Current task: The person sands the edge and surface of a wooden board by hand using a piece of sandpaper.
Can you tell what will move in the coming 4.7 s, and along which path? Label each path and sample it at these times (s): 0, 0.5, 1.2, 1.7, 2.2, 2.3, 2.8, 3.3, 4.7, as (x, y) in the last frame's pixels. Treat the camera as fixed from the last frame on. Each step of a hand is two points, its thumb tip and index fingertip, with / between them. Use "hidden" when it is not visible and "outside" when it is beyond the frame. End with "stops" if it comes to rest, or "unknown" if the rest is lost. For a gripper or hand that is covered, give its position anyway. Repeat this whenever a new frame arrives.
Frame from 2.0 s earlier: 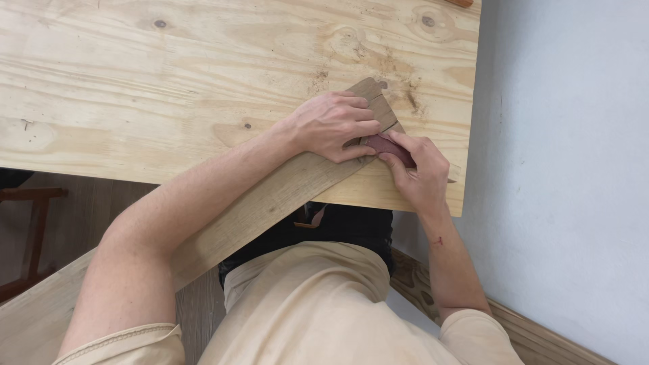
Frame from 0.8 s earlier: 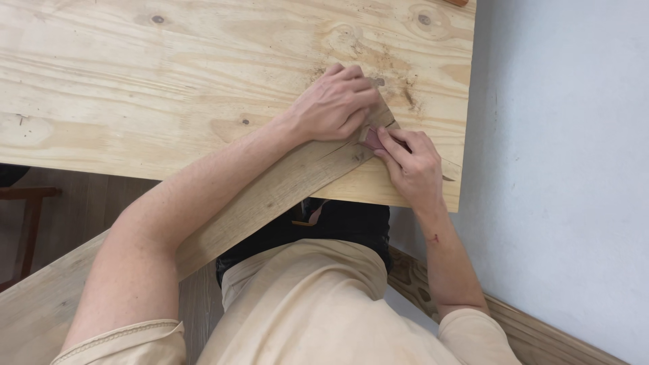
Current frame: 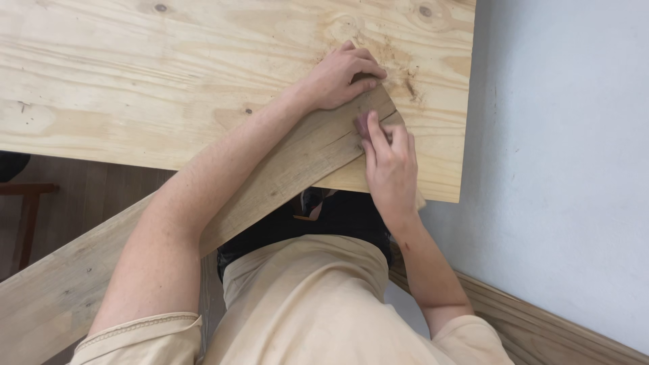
left hand: (378, 84)/(385, 78) (383, 81)/(383, 83) (383, 79)/(383, 81) (384, 80)/(381, 81) (383, 80)/(381, 81) (381, 78)/(379, 81) (355, 80)/(372, 69) (362, 157)/(344, 94) (401, 66)/(371, 82)
right hand: (367, 143)/(371, 113) (368, 153)/(371, 124) (366, 142)/(371, 114) (366, 151)/(369, 122) (365, 149)/(368, 121) (362, 136)/(369, 107) (365, 148)/(368, 118) (369, 147)/(375, 118) (373, 157)/(374, 127)

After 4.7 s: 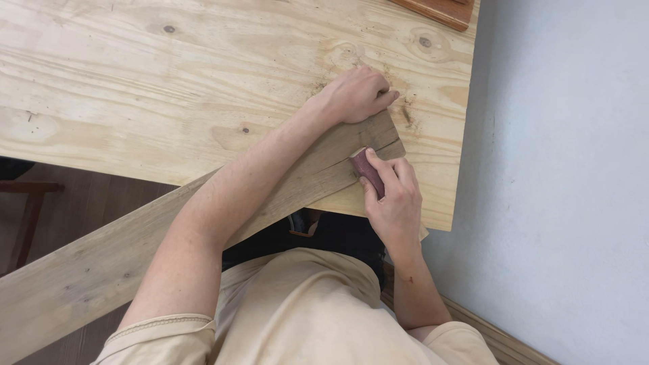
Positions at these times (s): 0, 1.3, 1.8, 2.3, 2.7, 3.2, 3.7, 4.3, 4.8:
wooden stick wrapped in maroon sandpaper: (387, 193) (427, 117) (422, 123) (420, 126) (433, 119) (435, 115) stops
right hand: (367, 179)/(368, 151) (391, 130)/(381, 120) (384, 139)/(379, 127) (382, 144)/(374, 130) (395, 132)/(392, 118) (397, 127)/(394, 114) (392, 136)/(390, 113) (392, 136)/(391, 114) (401, 129)/(397, 114)

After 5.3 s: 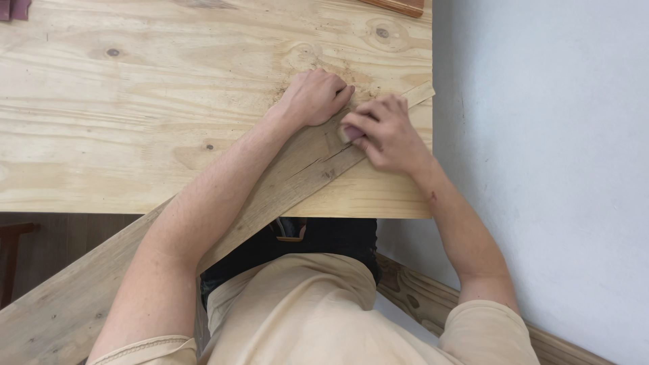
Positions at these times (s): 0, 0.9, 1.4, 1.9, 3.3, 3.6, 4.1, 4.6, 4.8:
wooden stick wrapped in maroon sandpaper: (385, 113) (395, 114) (388, 125) (387, 121) (378, 117) (373, 121) (386, 111) (376, 119) (372, 123)
right hand: (354, 137)/(344, 124) (356, 135)/(352, 114) (347, 144)/(344, 122) (345, 141)/(342, 120) (341, 146)/(334, 128) (336, 153)/(327, 135) (347, 134)/(343, 120) (337, 148)/(333, 131) (330, 157)/(326, 135)

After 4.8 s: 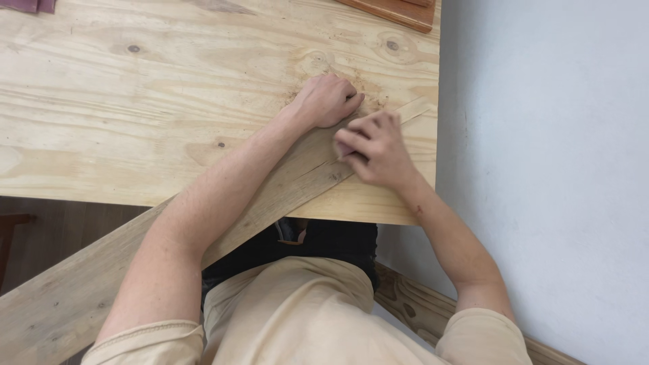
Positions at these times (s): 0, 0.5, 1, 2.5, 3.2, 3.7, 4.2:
wooden stick wrapped in maroon sandpaper: (380, 128) (396, 117) (377, 128) (395, 147) (411, 142) (403, 172) (405, 153)
right hand: (337, 159)/(335, 137) (353, 144)/(352, 121) (343, 150)/(334, 139) (348, 168)/(348, 155) (365, 156)/(364, 145) (354, 166)/(363, 152) (359, 137)/(375, 120)

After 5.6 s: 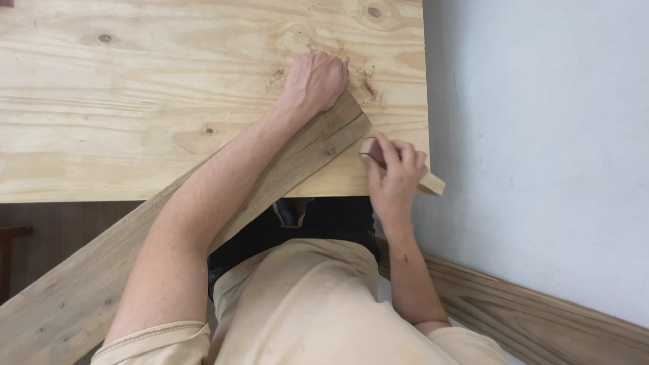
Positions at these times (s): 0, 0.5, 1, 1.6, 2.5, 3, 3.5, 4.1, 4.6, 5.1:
wooden stick wrapped in maroon sandpaper: (401, 167) (371, 139) (364, 126) (362, 170) (361, 164) (359, 158) (357, 153) (377, 198) (357, 176) (365, 139)
right hand: (362, 157)/(375, 133) (357, 113)/(363, 92) (356, 99)/(363, 83) (349, 146)/(356, 128) (347, 137)/(358, 120) (348, 125)/(358, 114) (348, 119)/(360, 109) (368, 170)/(381, 154) (343, 144)/(354, 128) (354, 104)/(368, 92)

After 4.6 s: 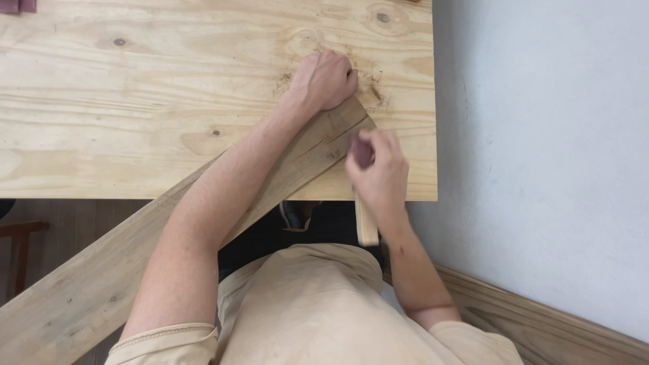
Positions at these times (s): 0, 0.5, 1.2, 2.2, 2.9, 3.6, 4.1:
wooden stick wrapped in maroon sandpaper: (365, 186) (374, 149) (390, 170) (362, 169) (369, 182) (362, 183) (359, 165)
left hand: (353, 66)/(341, 89) (355, 63)/(344, 86) (355, 65)/(343, 89) (360, 66)/(341, 87) (370, 80)/(336, 84) stops
right hand: (352, 153)/(363, 138) (364, 114)/(378, 103) (372, 154)/(381, 129) (335, 155)/(330, 135) (341, 170)/(336, 147) (337, 175)/(326, 154) (331, 151)/(326, 132)

